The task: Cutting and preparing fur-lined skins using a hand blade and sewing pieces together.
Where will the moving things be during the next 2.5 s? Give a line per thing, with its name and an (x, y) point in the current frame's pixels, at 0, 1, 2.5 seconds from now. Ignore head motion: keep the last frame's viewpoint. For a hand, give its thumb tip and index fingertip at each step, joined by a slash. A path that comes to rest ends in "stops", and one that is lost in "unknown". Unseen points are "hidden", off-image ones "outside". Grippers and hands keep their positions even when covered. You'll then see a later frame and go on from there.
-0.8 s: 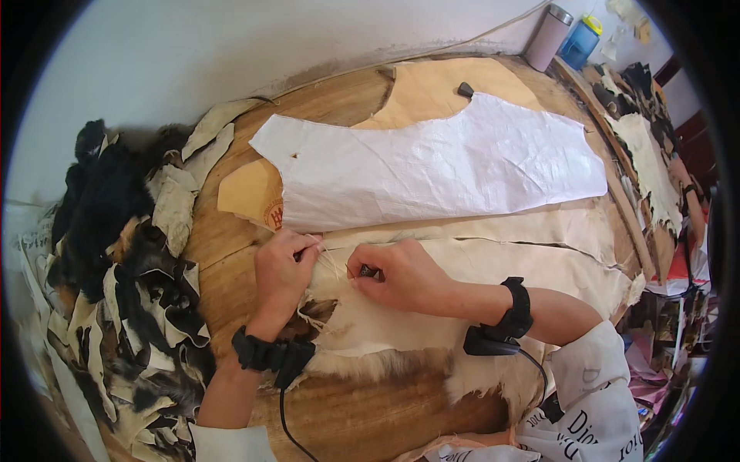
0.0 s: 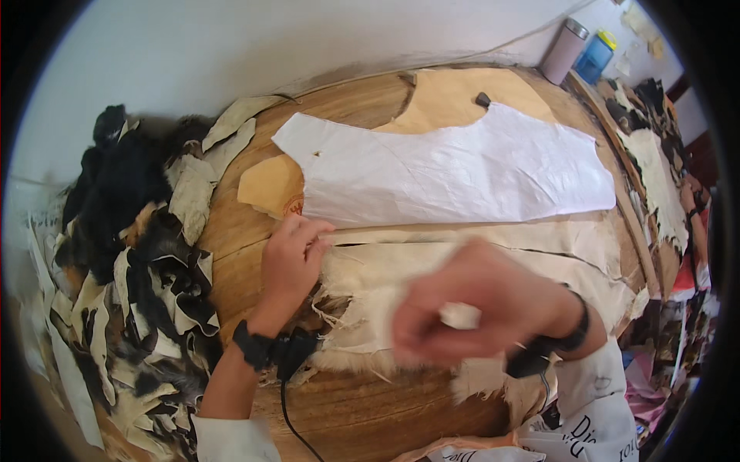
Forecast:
left hand: (337, 243)/(340, 237) (316, 237)/(316, 235) (328, 241)/(327, 239)
right hand: (422, 345)/(427, 345) (497, 268)/(491, 260) (507, 266)/(504, 263)

